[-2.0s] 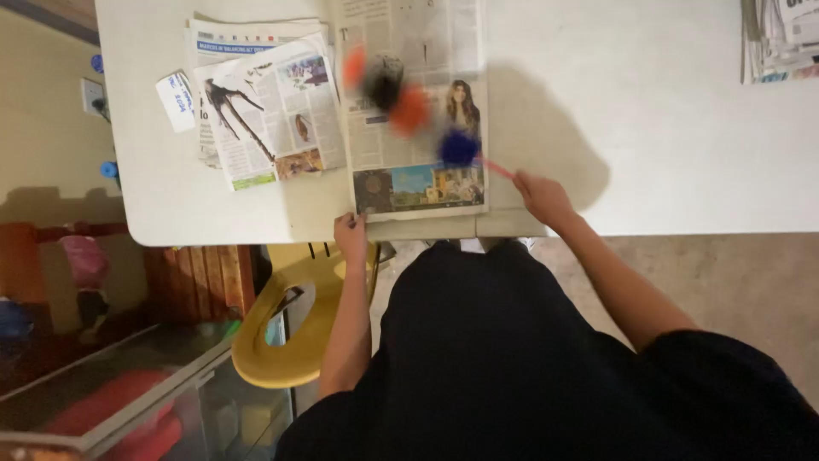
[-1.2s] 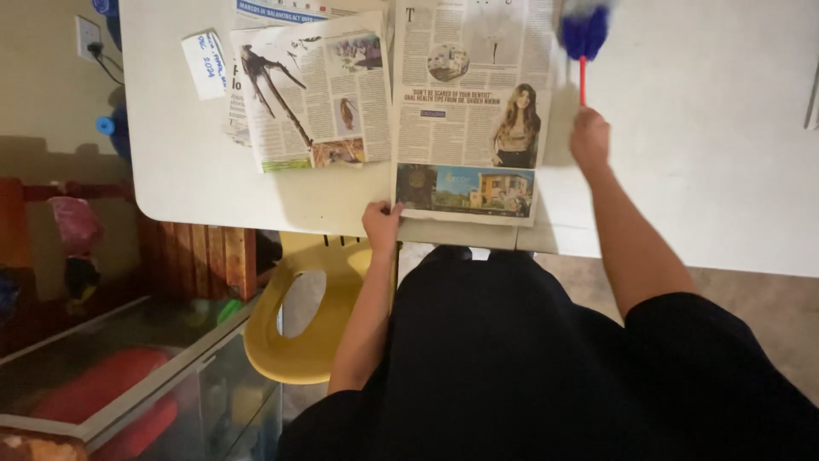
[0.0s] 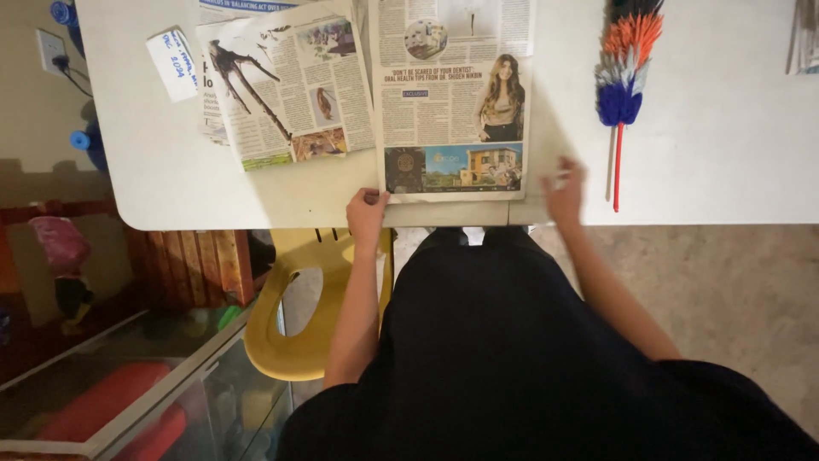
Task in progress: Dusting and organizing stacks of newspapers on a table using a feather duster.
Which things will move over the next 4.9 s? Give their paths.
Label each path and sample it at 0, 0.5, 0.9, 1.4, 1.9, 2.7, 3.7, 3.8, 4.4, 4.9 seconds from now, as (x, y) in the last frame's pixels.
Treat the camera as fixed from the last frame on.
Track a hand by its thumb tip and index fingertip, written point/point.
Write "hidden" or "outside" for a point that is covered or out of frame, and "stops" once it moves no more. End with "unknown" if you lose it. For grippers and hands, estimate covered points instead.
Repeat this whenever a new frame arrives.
Daily Tribune newspaper: (454, 56) (455, 75) (469, 114) (476, 103) (527, 58) outside outside outside stops
Spaces newspaper section with bird photos: (292, 85) (292, 85) (292, 85) (292, 85) (292, 85) (292, 85) (292, 85) (292, 85) (279, 86) (359, 124)
left hand: (387, 192)/(379, 194) (365, 198)/(362, 178) (384, 164)/(377, 147) (424, 179)/(414, 141) (480, 115)/(474, 96) (744, 66)/(728, 67) (626, 137)/(627, 130) (570, 137)/(571, 131) (340, 157)/(333, 127) (416, 183)/(420, 182)
right hand: (540, 177)/(561, 158) (524, 172)/(530, 150) (582, 140)/(571, 118) (527, 158)/(554, 151) (570, 157)/(562, 133) outside (810, 89)/outside (784, 92)/(818, 69) (427, 190)/(419, 186) (452, 155)/(450, 159)

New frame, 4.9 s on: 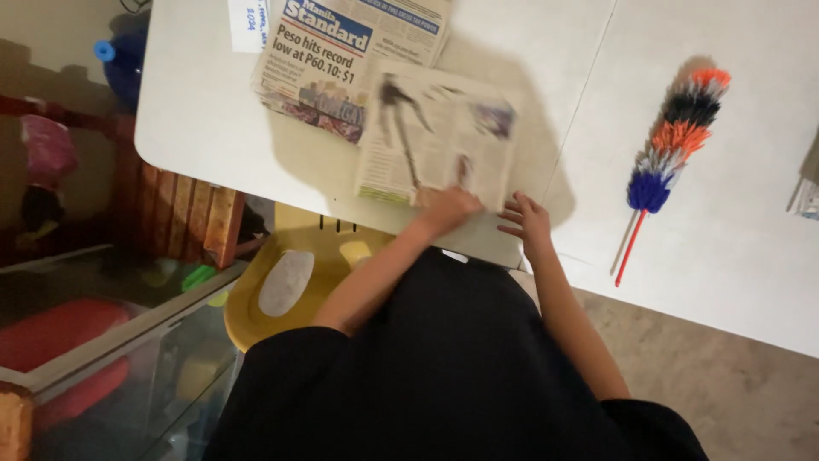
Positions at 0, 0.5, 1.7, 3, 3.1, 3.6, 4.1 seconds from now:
multicolored feather duster: (663, 164) (663, 164) (663, 164) (709, 136) (547, 157) (523, 225) (559, 115)
Spaces newspaper section with bird photos: (438, 138) (537, 167) (766, 107) (573, 140) (573, 151) (584, 146) (581, 142)
left hand: (471, 209)/(475, 209) (457, 182)/(441, 157) (628, 141)/(636, 112) (473, 197)/(466, 197) (477, 205)/(470, 207) (487, 200)/(480, 200) (484, 204)/(481, 191)
right hand: (519, 194)/(512, 196) (579, 210)/(574, 211) outside (658, 250)/(643, 258) (629, 237)/(625, 239) (615, 284)/(614, 282) (614, 217)/(614, 223)

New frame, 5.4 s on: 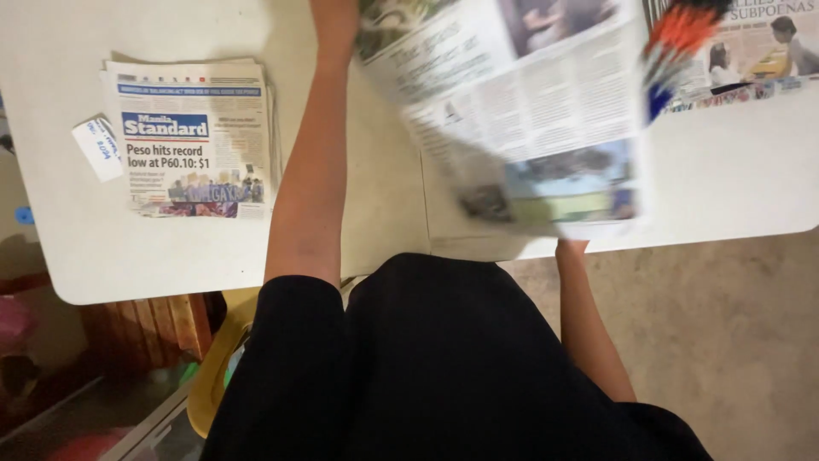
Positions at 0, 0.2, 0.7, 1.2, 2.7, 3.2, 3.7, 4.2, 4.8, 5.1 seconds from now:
multicolored feather duster: (663, 74) (637, 76) (443, 115) (488, 81) (542, 117) (542, 117) (562, 169) (576, 205) (540, 87) (403, 163)
Spaces newspaper section with bird photos: (444, 126) (447, 126) (424, 176) (398, 137) (395, 126) (380, 142) (476, 114) (428, 104) stops
right hand: (581, 205)/(586, 194) (583, 191)/(564, 206) (523, 202)/(526, 206) (535, 195)/(534, 203) (520, 203)/(531, 171) (506, 168)/(506, 158) (584, 184)/(578, 179) (569, 208)/(585, 198) (547, 213)/(541, 205) (491, 211)/(494, 209)

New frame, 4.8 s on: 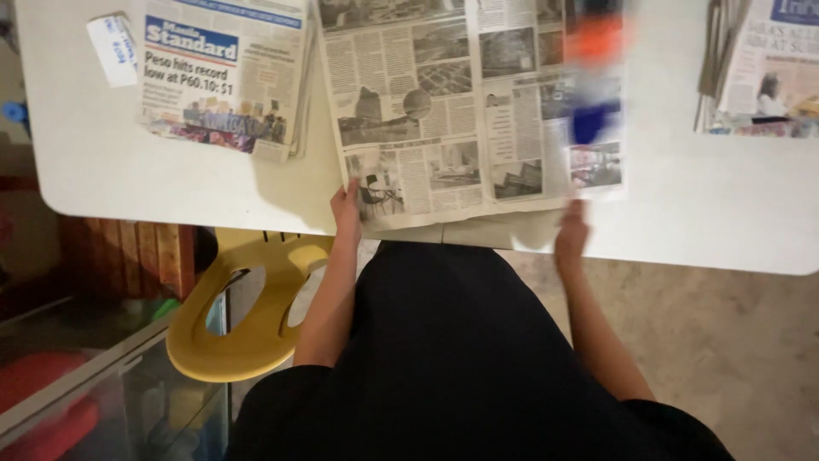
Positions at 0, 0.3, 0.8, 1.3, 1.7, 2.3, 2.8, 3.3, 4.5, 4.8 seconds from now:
multicolored feather duster: (595, 82) (438, 137) (513, 21) (599, 150) (423, 82) (620, 31) (670, 179) (649, 164) (639, 169) (639, 169)
Spaces newspaper section with bird photos: (476, 79) (479, 81) (477, 74) (479, 75) (473, 74) (478, 76) (470, 83) (444, 166) (497, 107) (482, 106)
left hand: (355, 180)/(359, 179) (358, 189)/(356, 191) (355, 192)/(355, 200) (358, 193)/(356, 195) (356, 190)/(352, 192) (358, 197)/(360, 193) (344, 167)/(348, 166) (294, 159)/(309, 142) (401, 162)/(397, 138) (413, 159)/(419, 147)
right hand: (575, 211)/(568, 202) (517, 200)/(519, 200) (539, 128)/(538, 139) (580, 249)/(579, 246) (511, 145)/(515, 150) (568, 140)/(567, 149) (605, 261)/(597, 266) (596, 225)/(613, 222) (602, 66)/(592, 55) (450, 79)/(447, 64)

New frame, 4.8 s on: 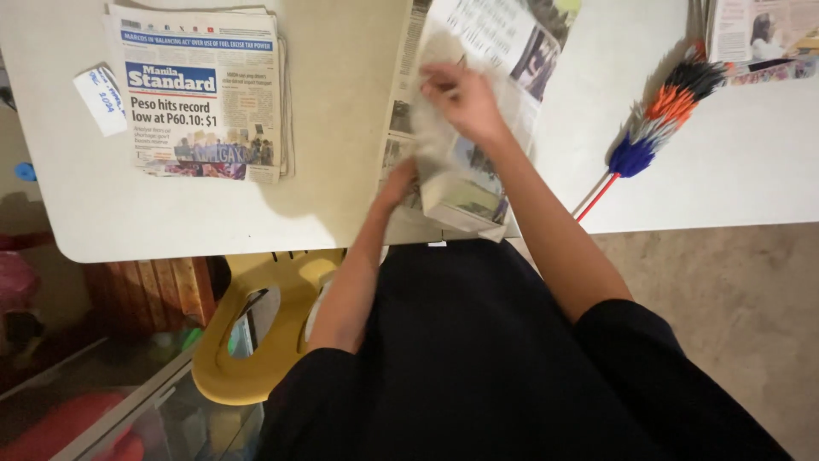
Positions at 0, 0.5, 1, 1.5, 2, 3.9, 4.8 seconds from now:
Spaces newspaper section with bird photos: (473, 102) (464, 100) (456, 115) (453, 105) (452, 144) outside (760, 3)
left hand: (414, 165)/(418, 152) (380, 163)/(373, 155) (375, 191)/(361, 170) (348, 211)/(329, 195) (372, 184)/(362, 193) (756, 2)/(728, 3) (583, 118)/(579, 129)
right hand: (436, 82)/(430, 68) (547, 144)/(555, 128) (516, 177)/(499, 145) (545, 123)/(528, 102) (512, 180)/(512, 187) unknown

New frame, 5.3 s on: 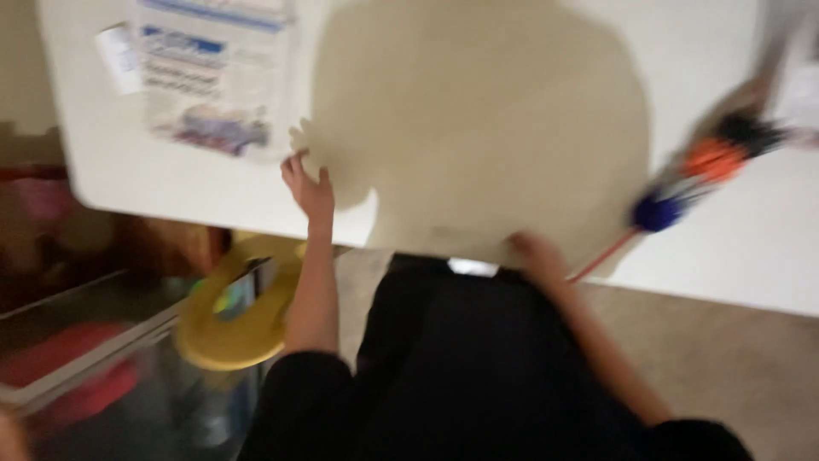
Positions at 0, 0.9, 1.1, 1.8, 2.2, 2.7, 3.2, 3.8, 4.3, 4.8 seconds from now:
multicolored feather duster: (685, 186) (685, 186) (685, 186) (685, 186) (685, 186) (685, 186) (685, 186) (672, 191) (519, 105) (487, 103)
Manila Standard newspaper with peso headline: (214, 69) (237, 75) (303, 131) (466, 185) (461, 188) (496, 154) (508, 111) (513, 110) (524, 92) (529, 109)
left hand: (325, 169)/(310, 154) (320, 145)/(328, 136) (383, 181)/(394, 173) (403, 181)/(397, 166) (422, 177)/(422, 168) (408, 84)/(390, 57) unknown
right hand: (512, 246)/(509, 240) (418, 199)/(416, 197) (427, 183)/(432, 181) (523, 215)/(527, 203) (538, 205)/(571, 184) (602, 176)/(616, 149) (615, 103)/(633, 85) (590, 244)/(613, 246) (552, 208)/(552, 202) (561, 168)/(562, 170)

